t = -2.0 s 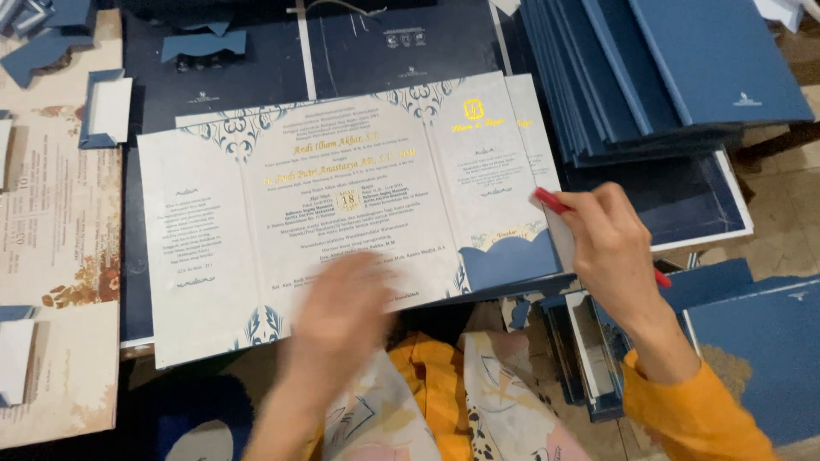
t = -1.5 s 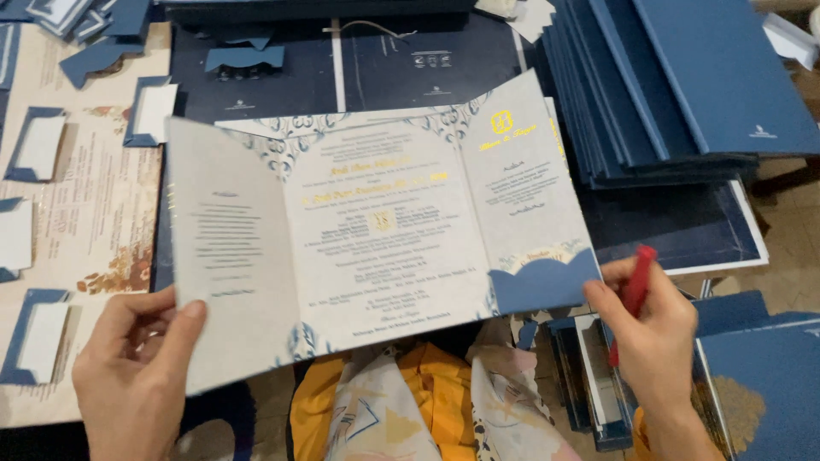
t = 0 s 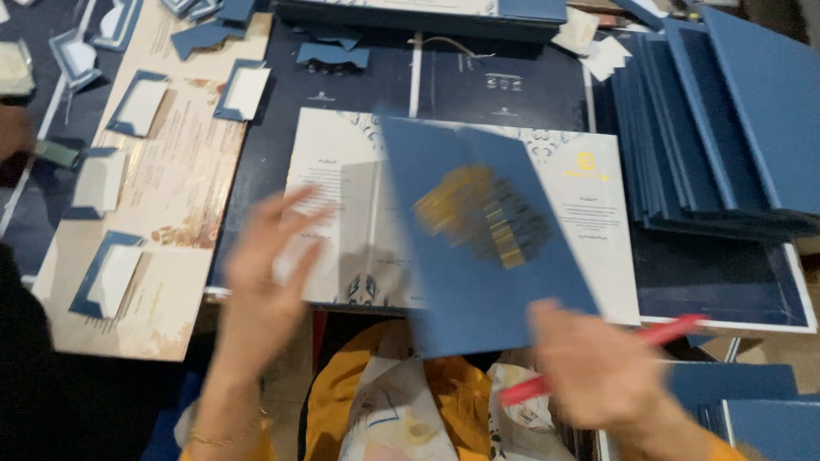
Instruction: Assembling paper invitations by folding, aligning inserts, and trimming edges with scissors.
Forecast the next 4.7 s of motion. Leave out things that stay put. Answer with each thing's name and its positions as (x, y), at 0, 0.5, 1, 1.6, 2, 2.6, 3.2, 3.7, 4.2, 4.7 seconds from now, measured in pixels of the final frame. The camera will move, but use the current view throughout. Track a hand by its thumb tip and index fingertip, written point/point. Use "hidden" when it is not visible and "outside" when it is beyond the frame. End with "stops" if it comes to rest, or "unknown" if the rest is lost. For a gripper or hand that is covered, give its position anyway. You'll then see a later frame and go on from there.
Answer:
blue tri-fold invitation: (484, 233) (740, 136) (780, 128) outside stops
red pen-like tool: (602, 360) (756, 304) (746, 308) (685, 323) (688, 316) (675, 313) (664, 313) (664, 310) (616, 326) (663, 302)
small blue paper pocket with insert: (108, 275) (115, 260) (120, 269) (574, 304) (596, 300) (588, 305) (580, 304) (582, 302) (559, 305) (593, 290)
left hand: (320, 245)/(333, 215) (137, 278)/(94, 265) (134, 277)/(104, 267) (567, 266)/(528, 300) (571, 284)/(552, 291) (559, 288)/(543, 298) (555, 289)/(537, 297) (558, 301)/(535, 275) (552, 332)/(551, 329) (549, 335)/(561, 327)
right hand: (550, 332)/(554, 305) (801, 232)/(793, 243) outside/(792, 250) (626, 306)/(627, 322) (635, 304)/(638, 316) (624, 308)/(626, 317) (622, 312)/(625, 319) (624, 314)/(640, 336) (570, 307)/(553, 276) (635, 274)/(628, 261)

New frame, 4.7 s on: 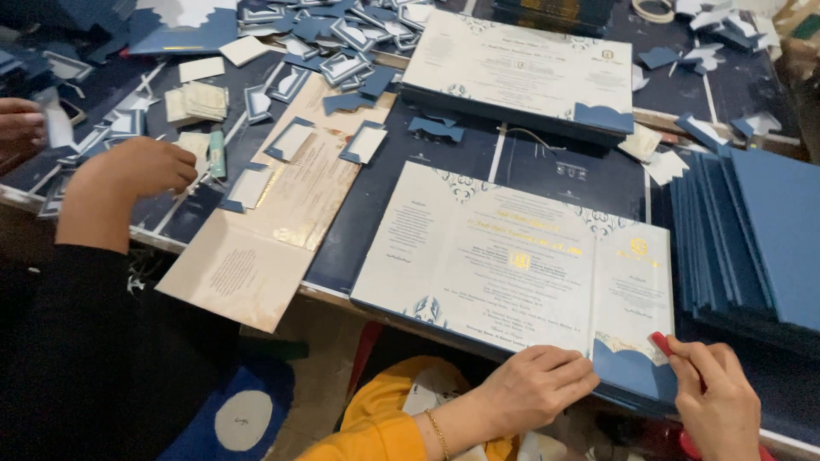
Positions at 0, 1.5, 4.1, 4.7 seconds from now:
blue tri-fold invitation: (515, 271) (487, 281) (817, 284) (817, 284)
red pen-like tool: (705, 394) (525, 392) hidden (557, 235)
left hand: (582, 383)/(594, 379) (472, 321)/(482, 282) (430, 131)/(433, 120) (395, 20)/(397, 27)
right hand: (678, 361)/(671, 346) (480, 378)/(483, 335) unknown

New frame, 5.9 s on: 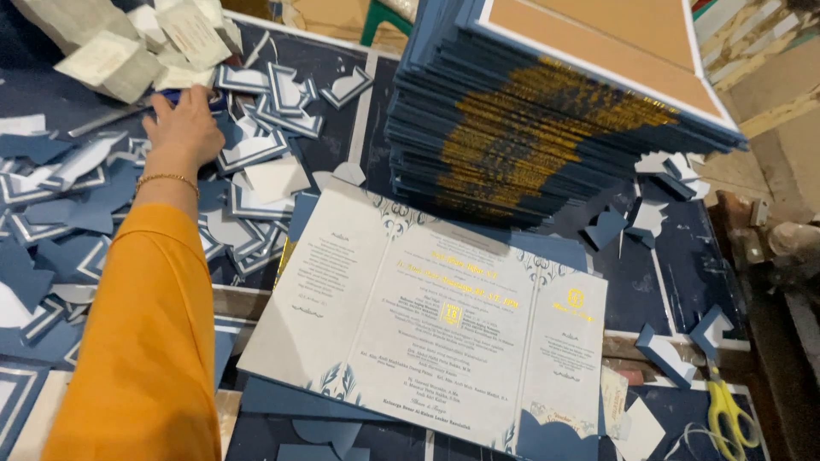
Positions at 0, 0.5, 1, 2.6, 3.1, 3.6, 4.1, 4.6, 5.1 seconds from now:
blue tri-fold invitation: (442, 320) (442, 320) (442, 320) (455, 322) outside outside outside outside outside
blue-handled scissors: (160, 102) (219, 75) (298, 371) outside outside outside outside outside outside
left hand: (199, 132)/(208, 100) (169, 60)/(178, 55) (242, 366)/(282, 319) outside outside unknown

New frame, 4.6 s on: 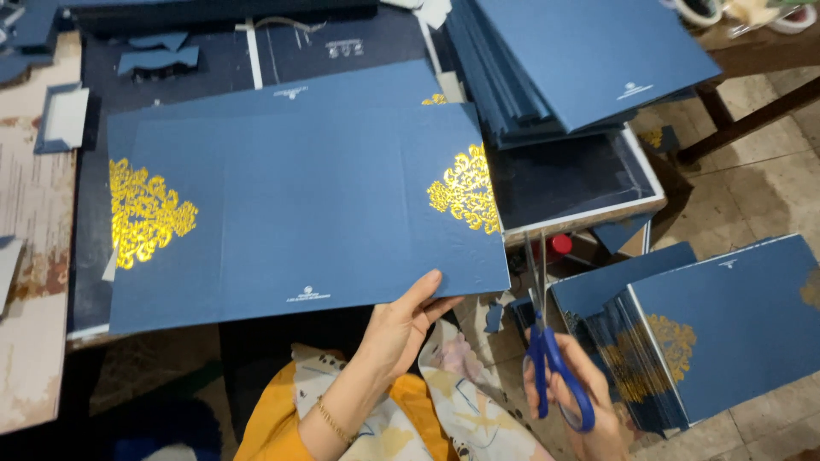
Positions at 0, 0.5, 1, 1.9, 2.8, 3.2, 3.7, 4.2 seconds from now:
blue tri-fold invitation: (314, 211) (313, 197) (314, 201) (311, 203) (316, 203) (311, 197) (302, 195) (301, 196)
blue-handled scissors: (543, 336) (533, 315) (533, 318) (536, 323) (535, 328) (534, 331) (534, 326) (534, 322)
left hand: (436, 276)/(446, 261) (436, 256)/(452, 251) (437, 261)/(455, 255) (439, 261)/(458, 254) (442, 269)/(458, 272) (440, 274)/(455, 262) (435, 281)/(446, 259) (436, 282)/(451, 264)
right hand: (548, 367)/(528, 333) (557, 354)/(512, 317) (561, 360)/(510, 322) (562, 364)/(512, 326) (541, 377)/(521, 331) (526, 379)/(529, 332) stops

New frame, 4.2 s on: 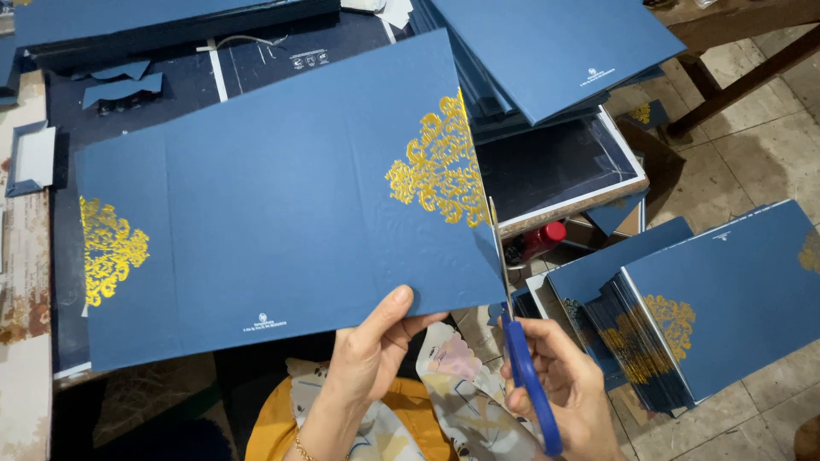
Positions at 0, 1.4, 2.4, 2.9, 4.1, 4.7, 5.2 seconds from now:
blue tri-fold invitation: (272, 215) (280, 216) (283, 208) (286, 213) (301, 224) stops
blue-handled scissors: (511, 323) (516, 331) (523, 340) (521, 335) (529, 324) (531, 315) (531, 314)
left hand: (408, 291)/(425, 270) (413, 289)/(430, 274) (413, 272)/(434, 264) (417, 276)/(436, 266) (430, 288)/(438, 267) (437, 292)/(457, 283) (437, 294)/(456, 284)
right hand: (503, 387)/(505, 328) (540, 397)/(502, 346) (548, 395)/(513, 359) (540, 394)/(515, 353) (534, 378)/(517, 337) (542, 370)/(518, 327) (539, 366)/(518, 330)

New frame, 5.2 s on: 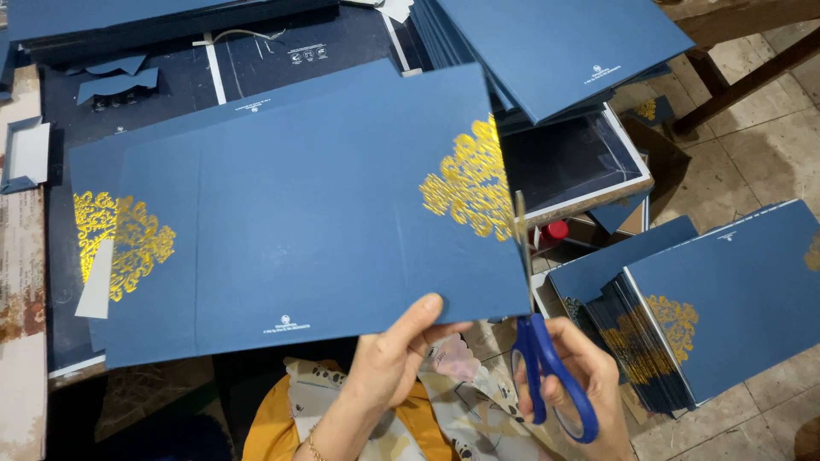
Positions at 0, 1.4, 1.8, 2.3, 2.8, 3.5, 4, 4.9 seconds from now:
blue tri-fold invitation: (302, 224) (234, 161) (265, 146) outside outside outside outside outside
blue-handled scissors: (532, 320) (501, 234) (488, 208) (497, 198) (235, 46) (242, 44) stops
left hand: (436, 298)/(456, 287) (343, 235)/(360, 205) (296, 232)/(302, 224) outside/(13, 117) outside unknown
right hand: (539, 374)/(519, 335) (513, 283)/(486, 245) (488, 248)/(503, 195) (512, 241)/(511, 179) (278, 66)/(250, 27) outside (450, 178)/(467, 179) (463, 176)/(448, 139)

